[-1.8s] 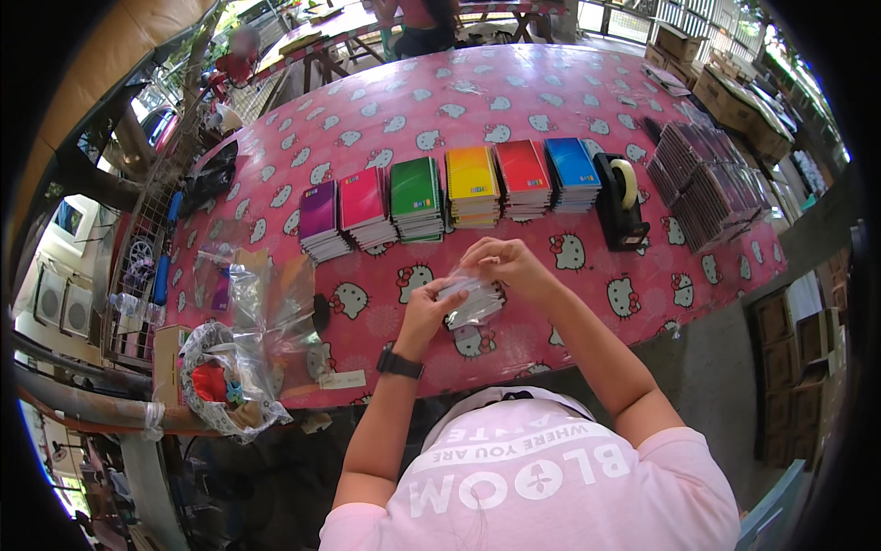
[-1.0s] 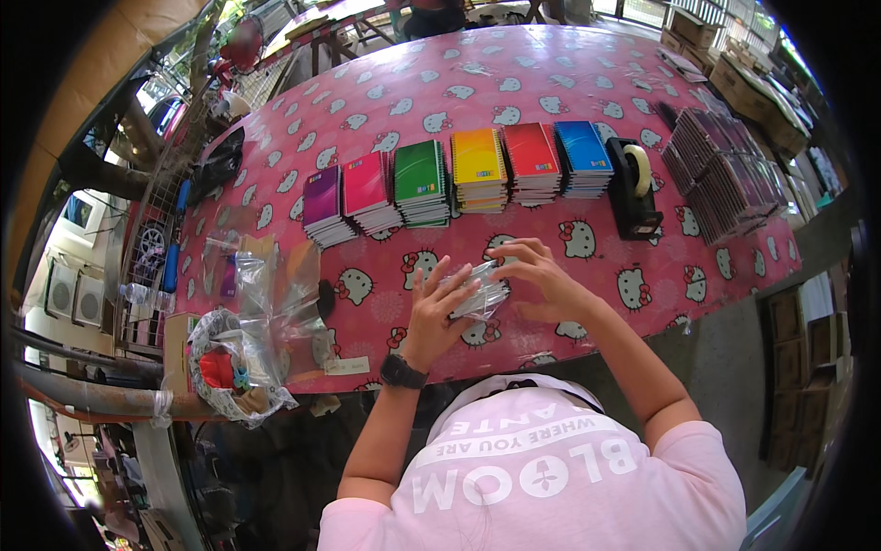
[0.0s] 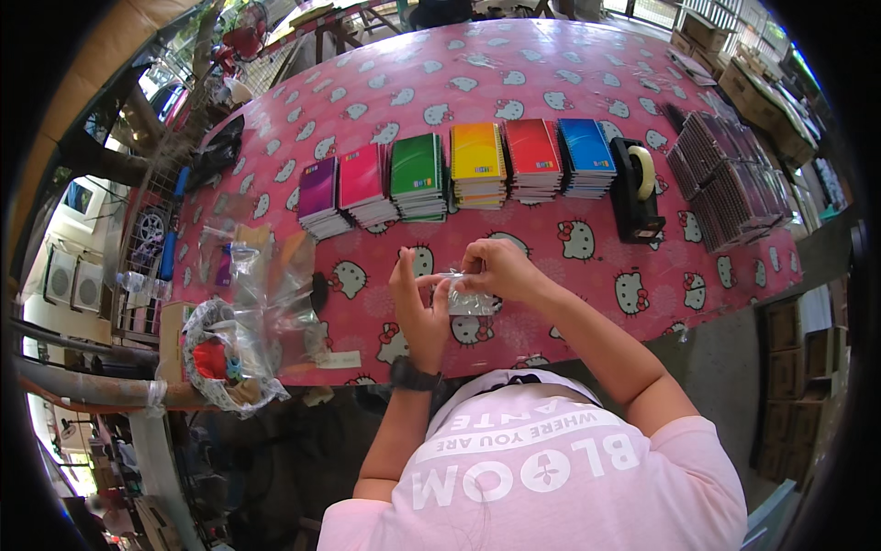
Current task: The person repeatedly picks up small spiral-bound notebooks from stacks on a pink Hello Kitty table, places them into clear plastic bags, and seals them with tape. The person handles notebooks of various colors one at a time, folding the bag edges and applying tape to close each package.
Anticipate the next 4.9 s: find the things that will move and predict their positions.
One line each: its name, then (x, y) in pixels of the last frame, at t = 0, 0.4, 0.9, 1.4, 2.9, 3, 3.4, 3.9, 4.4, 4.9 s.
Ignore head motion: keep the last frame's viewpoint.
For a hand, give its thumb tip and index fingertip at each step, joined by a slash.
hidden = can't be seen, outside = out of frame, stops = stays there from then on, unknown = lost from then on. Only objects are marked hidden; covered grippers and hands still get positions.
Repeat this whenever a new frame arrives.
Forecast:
plastic-wrapped notebook bundle: (469, 296) (465, 298) (463, 297) (463, 300) (462, 303) (466, 301) (465, 301) (467, 295) (472, 296) (527, 254)
left hand: (450, 285)/(407, 252) (489, 333)/(469, 290) (456, 324)/(460, 297) (456, 314)/(456, 306) (482, 337)/(473, 286) (483, 335)/(475, 286) (486, 337)/(478, 286) (491, 340)/(478, 282) (477, 328)/(454, 254) (509, 302)/(467, 238)
right hand: (461, 290)/(469, 272) (500, 253)/(498, 247) (480, 332)/(483, 310) (469, 321)/(476, 304) (641, 205)/(648, 215) (647, 205)/(651, 211) (600, 238)/(597, 244) (462, 285)/(479, 269) (562, 262)/(569, 265) (527, 298)/(519, 249)

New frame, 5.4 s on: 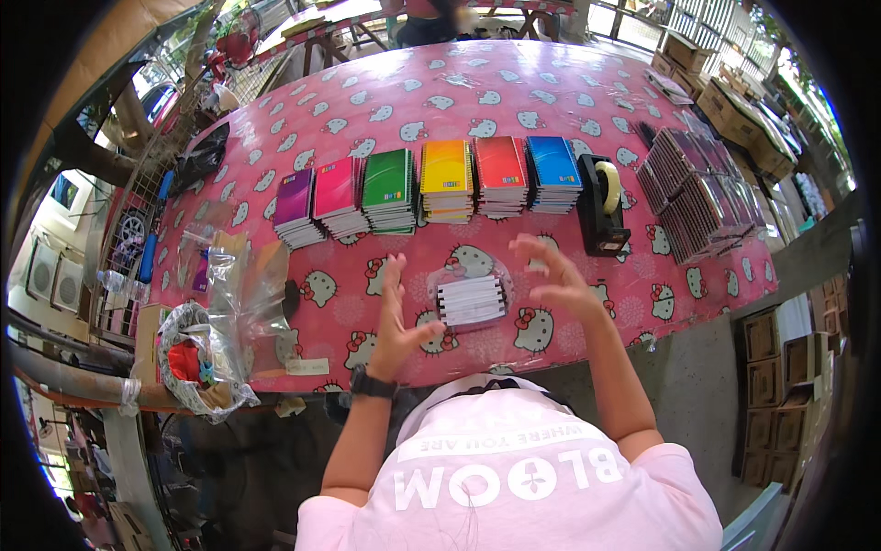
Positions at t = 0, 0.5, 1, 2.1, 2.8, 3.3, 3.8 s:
left hand: (449, 322)/(403, 258) (444, 354)/(454, 308) (448, 359)/(479, 313) (452, 352)/(479, 309) (484, 320)/(485, 297) (450, 280)/(442, 248) (459, 295)/(457, 268)
right hand: (529, 291)/(520, 254) (514, 339)/(477, 319) (510, 349)/(471, 330) (501, 267)/(503, 276) (506, 302)/(513, 274) (471, 280)/(474, 267) (471, 285)/(466, 272)

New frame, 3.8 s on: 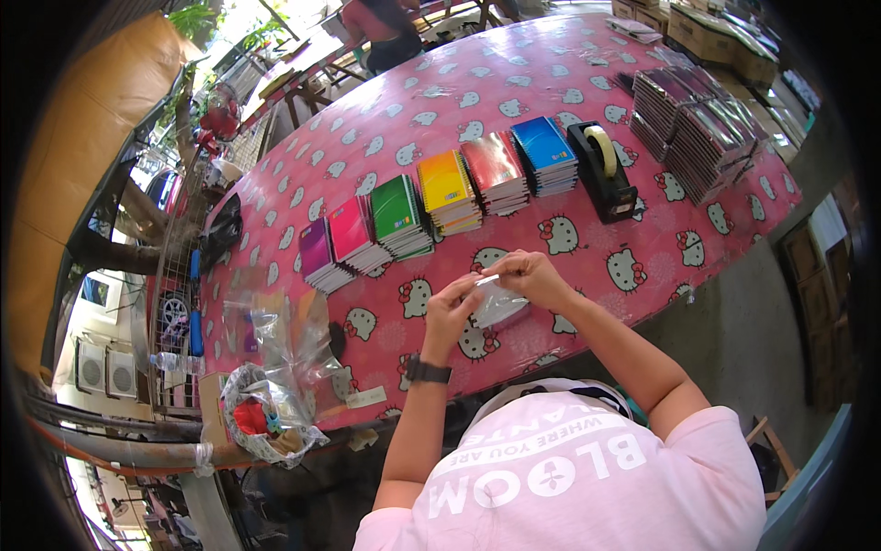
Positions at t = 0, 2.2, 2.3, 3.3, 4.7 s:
plastic-wrapped notebook bundle: (497, 302) (497, 310) (497, 310) (511, 309) (708, 80)
left hand: (485, 299)/(478, 273) (523, 352)/(510, 303) (523, 352)/(510, 303) (522, 351)/(525, 297) (449, 258)/(423, 243)
right hand: (494, 287)/(487, 276) (634, 218)/(632, 221) (626, 220)/(625, 222) (502, 297)/(520, 290) (713, 91)/(715, 72)

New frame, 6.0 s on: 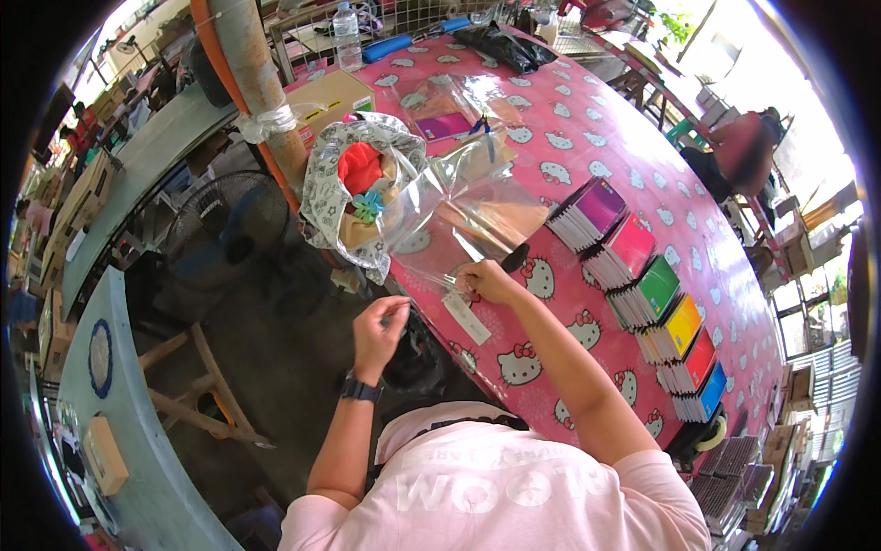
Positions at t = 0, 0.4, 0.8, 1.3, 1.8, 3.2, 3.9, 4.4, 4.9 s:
clear plastic sheet: (461, 220) (634, 237) (594, 315) (590, 346) (582, 379) (613, 368) stops
purple spiral notebook: hidden hidden (602, 205) (602, 205) (602, 205) (570, 357) (556, 371) hidden hidden
pink spiral notebook: (628, 248) (628, 248) (628, 248) (628, 248) (628, 248) (634, 241) (619, 322) (567, 371) (567, 372)
green spiral notebook: (657, 288) (657, 288) (657, 288) (657, 288) (657, 288) (657, 288) (657, 288) (658, 280) (663, 311)
left hand: (406, 309)/(407, 300) (462, 276)/(454, 239) (555, 336)/(558, 342) (527, 311)/(526, 306) (579, 366)/(593, 341) (577, 349)/(571, 337) (569, 340)/(564, 347) (565, 359)/(558, 354) (565, 356)/(559, 353)
right hand: (467, 283)/(460, 285) (702, 265)/(700, 260) (550, 384)/(554, 379) (577, 412)/(586, 401) (586, 399)/(601, 384) (601, 258)/(606, 236) (651, 314)/(655, 310) (631, 302)/(644, 291) (678, 323)/(672, 327)

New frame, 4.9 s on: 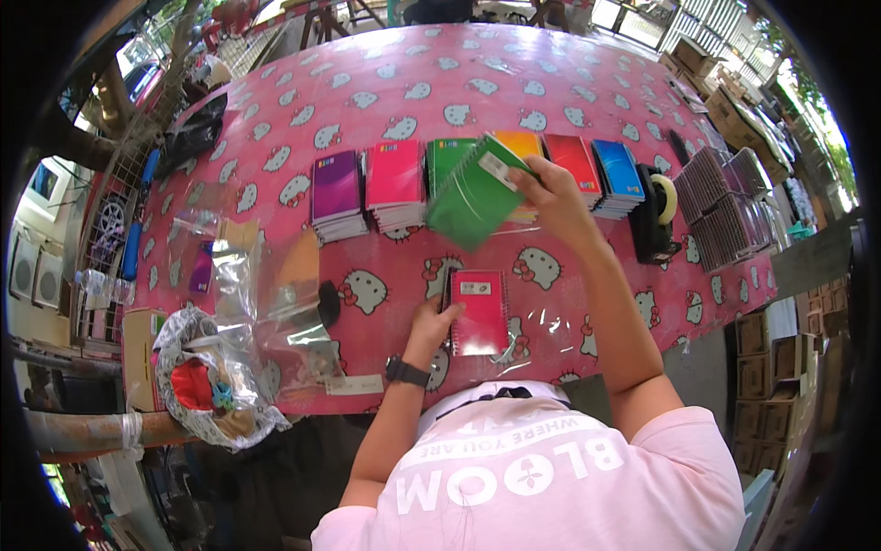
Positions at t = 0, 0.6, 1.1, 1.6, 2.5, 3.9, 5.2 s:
pink spiral notebook: (478, 313) (475, 286) (471, 288) hidden hidden hidden hidden
green spiral notebook: (478, 191) (495, 324) (491, 327) (468, 278) (501, 293) hidden hidden
yellow spiral notebook: (519, 149) (519, 149) (518, 161) (476, 323) (474, 313) hidden hidden
red spiral notebook: (571, 160) (571, 160) (571, 160) (571, 160) (535, 219) (456, 309) hidden
blue spiral notebook: (618, 168) (618, 168) (618, 168) (618, 168) (618, 168) (498, 327) (479, 348)
left hand: (460, 306)/(457, 305) (445, 286)/(455, 303) (475, 309)/(452, 287) (464, 306)/(453, 293) (450, 292)/(450, 291) (487, 329)/(461, 280) (482, 356)/(453, 306)
right hand: (506, 180)/(508, 186) (460, 339)/(454, 338) (520, 189)/(518, 173) (479, 278)/(475, 257) (545, 251)/(539, 216) (518, 318)/(532, 274) (479, 354)/(488, 298)

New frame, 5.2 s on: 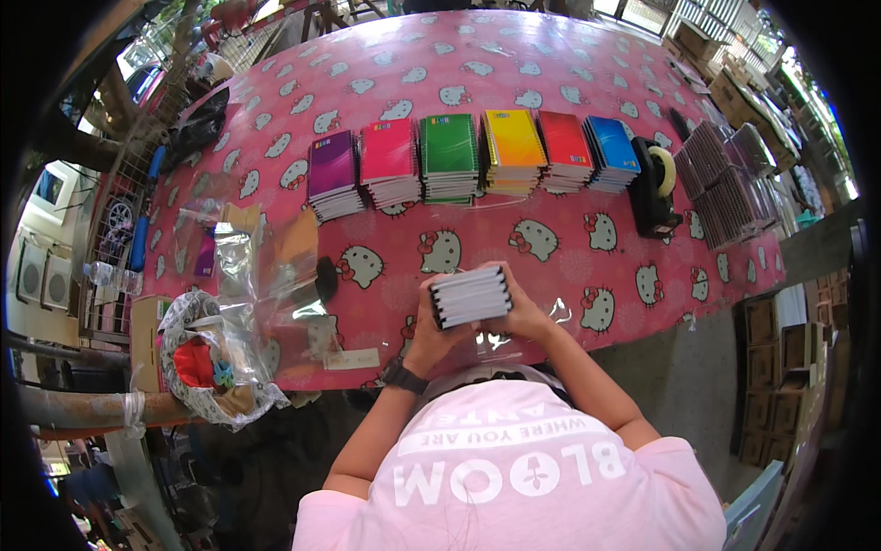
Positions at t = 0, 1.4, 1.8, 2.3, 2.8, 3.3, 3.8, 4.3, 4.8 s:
clear plastic sheet: (489, 282) (497, 281) (474, 290) (474, 290) (474, 290) (474, 290) (474, 290) (474, 290) (444, 295)
blue spiral notebook: (474, 318) (469, 275) (472, 277) (466, 274) (466, 278) (462, 273) (462, 265) (463, 273) (465, 275)
left hand: (479, 328)/(448, 278) (456, 295)/(427, 280) (460, 273)/(427, 261) (467, 285)/(428, 257) (473, 295)/(441, 259) (466, 319)/(433, 273) (461, 276)/(435, 255) (413, 290)/(390, 268) (422, 309)/(415, 289)
right hand: (475, 327)/(483, 269) (536, 273)/(546, 259) (508, 302)/(509, 278) (500, 325)/(509, 303) (509, 296)/(513, 274) (477, 293)/(495, 257) (467, 299)/(492, 255) (457, 298)/(466, 249) (445, 292)/(451, 274)

